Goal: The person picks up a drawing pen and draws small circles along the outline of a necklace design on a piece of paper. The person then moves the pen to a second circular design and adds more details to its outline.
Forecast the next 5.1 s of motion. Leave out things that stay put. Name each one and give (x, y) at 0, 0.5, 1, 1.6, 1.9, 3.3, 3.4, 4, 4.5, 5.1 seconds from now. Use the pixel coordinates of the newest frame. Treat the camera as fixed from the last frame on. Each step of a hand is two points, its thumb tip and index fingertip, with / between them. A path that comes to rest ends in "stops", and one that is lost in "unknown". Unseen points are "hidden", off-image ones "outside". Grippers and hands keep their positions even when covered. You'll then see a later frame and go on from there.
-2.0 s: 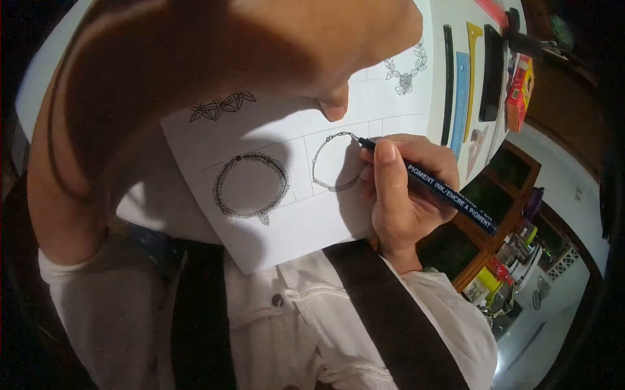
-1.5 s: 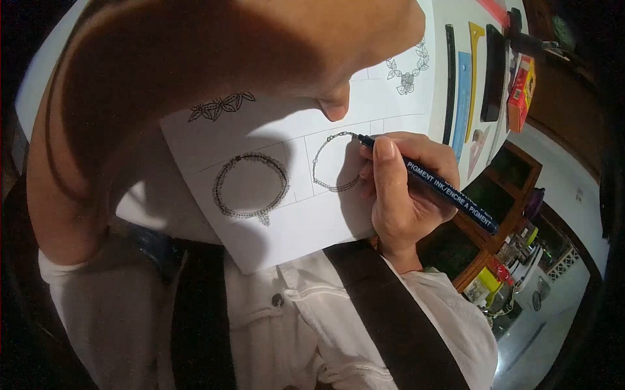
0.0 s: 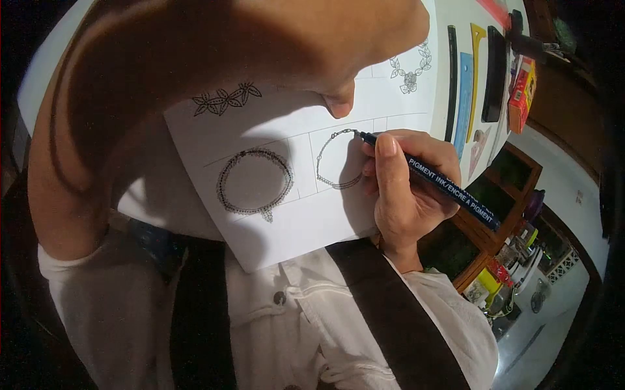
dark blue drawing pen: (431, 179) (434, 180) (432, 179) (433, 180) (432, 178) (420, 189) (421, 186) (415, 188) stops
left hand: (359, 111)/(379, 16) (339, 111)/(365, 26) (336, 111)/(359, 24) (350, 120)/(376, 14) (338, 111)/(363, 20) (350, 100)/(371, 45) (342, 98)/(357, 42) (374, 99)/(398, 30) (346, 107)/(361, 30) (341, 109)/(338, 55)
right hand: (385, 142)/(393, 145) (390, 142)/(397, 146) (388, 141)/(395, 145) (383, 144)/(394, 147) (384, 141)/(393, 146) (356, 159)/(375, 151) (357, 154)/(374, 150) (352, 154)/(368, 153) stops

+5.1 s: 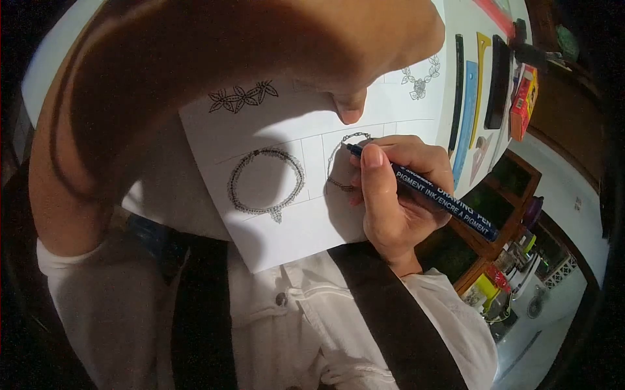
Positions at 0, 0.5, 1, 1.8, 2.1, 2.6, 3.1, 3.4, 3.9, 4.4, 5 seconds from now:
left hand: (357, 113)/(354, 60) (341, 120)/(383, 5) (341, 108)/(366, 43) (346, 81)/(372, 13) (337, 103)/(382, 25) (324, 91)/(370, 20) (333, 104)/(373, 22) (327, 101)/(366, 21) (297, 92)/(364, 11) (323, 99)/(359, 9) (313, 101)/(352, 15)

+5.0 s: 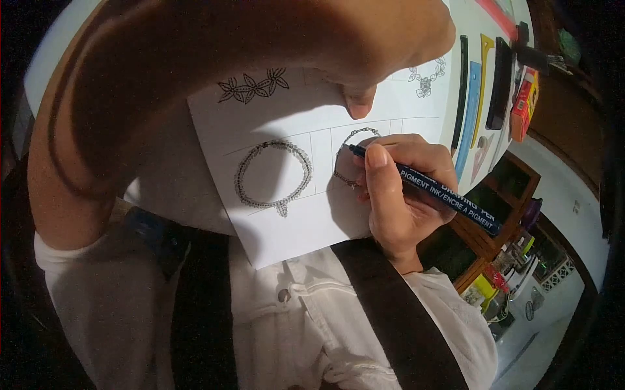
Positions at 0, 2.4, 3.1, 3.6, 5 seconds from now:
left hand: (326, 94)/(365, 12) (327, 105)/(389, 5) unknown

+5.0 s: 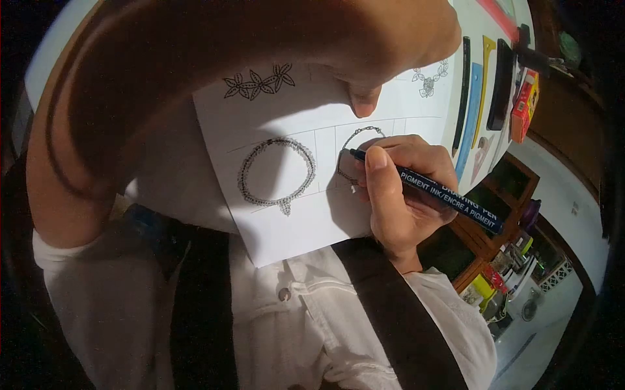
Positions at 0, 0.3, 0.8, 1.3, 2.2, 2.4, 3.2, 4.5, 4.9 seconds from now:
right hand: (365, 156)/(381, 161) (370, 159)/(382, 163) (366, 160)/(375, 165) (362, 158)/(375, 164) (364, 159)/(379, 166) (364, 158)/(378, 164) (368, 170)/(383, 168) (363, 166)/(374, 169) (364, 167)/(375, 171)

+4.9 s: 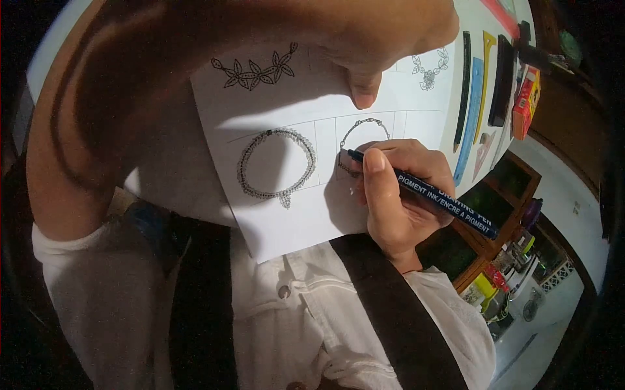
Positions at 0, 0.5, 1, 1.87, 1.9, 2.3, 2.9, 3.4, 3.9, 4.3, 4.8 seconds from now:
left hand: (329, 77)/(383, 11) (330, 69)/(381, 12) (323, 65)/(380, 2) (323, 62)/(378, 5) (322, 62)/(377, 5) (323, 60)/(381, 12) (328, 60)/(381, 15) (333, 59)/(382, 16) (333, 60)/(381, 20) (334, 55)/(381, 21) (334, 53)/(379, 24)

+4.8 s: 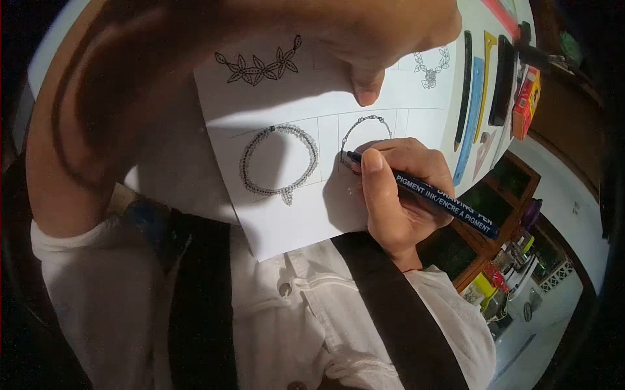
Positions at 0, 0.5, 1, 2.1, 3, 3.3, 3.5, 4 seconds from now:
left hand: (338, 50)/(382, 22) (365, 87)/(368, 42) (349, 72)/(362, 41) (347, 89)/(360, 47) (352, 69)/(385, 31) (354, 84)/(369, 41) (354, 83)/(351, 43) (360, 77)/(365, 38)

